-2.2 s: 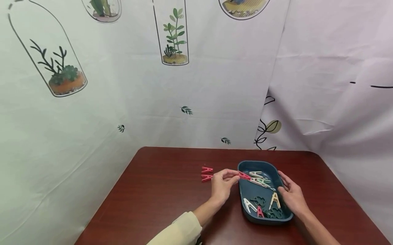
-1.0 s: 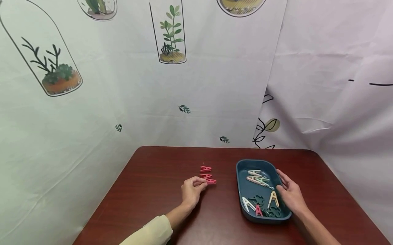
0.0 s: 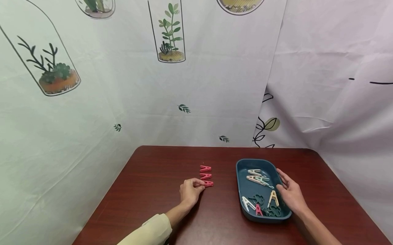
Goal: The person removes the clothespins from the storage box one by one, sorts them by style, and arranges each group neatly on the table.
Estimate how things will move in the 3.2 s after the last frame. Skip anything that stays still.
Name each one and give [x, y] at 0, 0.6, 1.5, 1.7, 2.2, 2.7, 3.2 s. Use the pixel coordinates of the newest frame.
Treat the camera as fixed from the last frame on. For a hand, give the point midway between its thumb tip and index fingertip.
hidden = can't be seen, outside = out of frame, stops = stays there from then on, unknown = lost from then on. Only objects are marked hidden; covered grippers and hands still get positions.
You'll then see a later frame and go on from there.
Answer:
left hand: [202, 188] [202, 189] [202, 189] [201, 188] [197, 188] [198, 169] [219, 161]

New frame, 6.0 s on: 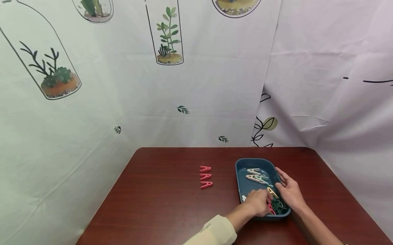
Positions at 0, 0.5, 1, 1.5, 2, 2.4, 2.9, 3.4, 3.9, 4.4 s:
red clothespin: [271, 209] [271, 208] [272, 204] [277, 203] [276, 195] [271, 188] [262, 182] [242, 177] [223, 176] [215, 182]
left hand: [273, 210] [274, 210] [276, 207] [279, 201] [277, 194] [269, 185] [256, 179] [234, 174] [216, 174] [208, 178]

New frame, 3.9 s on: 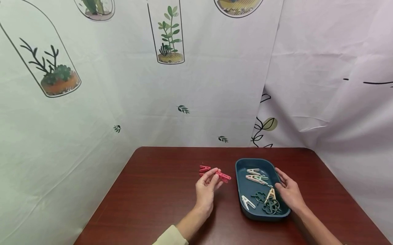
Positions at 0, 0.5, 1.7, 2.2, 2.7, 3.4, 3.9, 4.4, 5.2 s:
red clothespin: [223, 176] [215, 182] [206, 189] [206, 193] stops
left hand: [216, 174] [208, 178] [203, 186] [203, 192] [202, 193] [200, 191] [198, 196] stops

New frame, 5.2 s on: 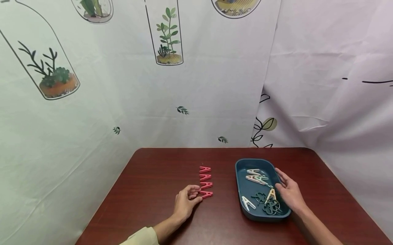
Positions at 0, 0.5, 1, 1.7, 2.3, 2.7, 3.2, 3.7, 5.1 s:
left hand: [199, 195] [198, 193] [200, 164] [240, 169] [258, 179] [266, 187] [270, 194] [274, 203] [270, 194]

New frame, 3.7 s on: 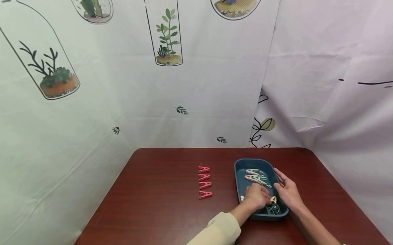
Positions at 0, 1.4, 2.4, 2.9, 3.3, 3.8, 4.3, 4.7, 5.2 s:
pale yellow clothespin: [273, 200] [271, 195] [266, 185] [265, 182] [254, 174] [229, 160] [207, 155] [198, 160] [194, 164]
left hand: [272, 202] [269, 193] [266, 181] [264, 177] [249, 170] [221, 157] [197, 153] [188, 157] [184, 162]

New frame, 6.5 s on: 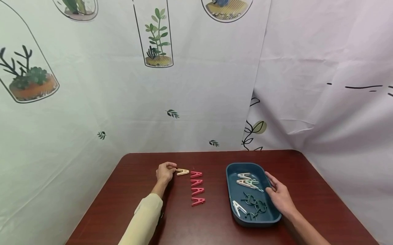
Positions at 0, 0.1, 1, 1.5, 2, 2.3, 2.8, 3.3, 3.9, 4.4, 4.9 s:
pale pink clothespin: [243, 182] [243, 182] [243, 182] [243, 182] [243, 182] [243, 182] [243, 182] hidden hidden [249, 180] [250, 177]
left hand: [172, 169] [171, 169] [166, 160] [185, 151] [225, 156] [238, 165] [245, 181] stops

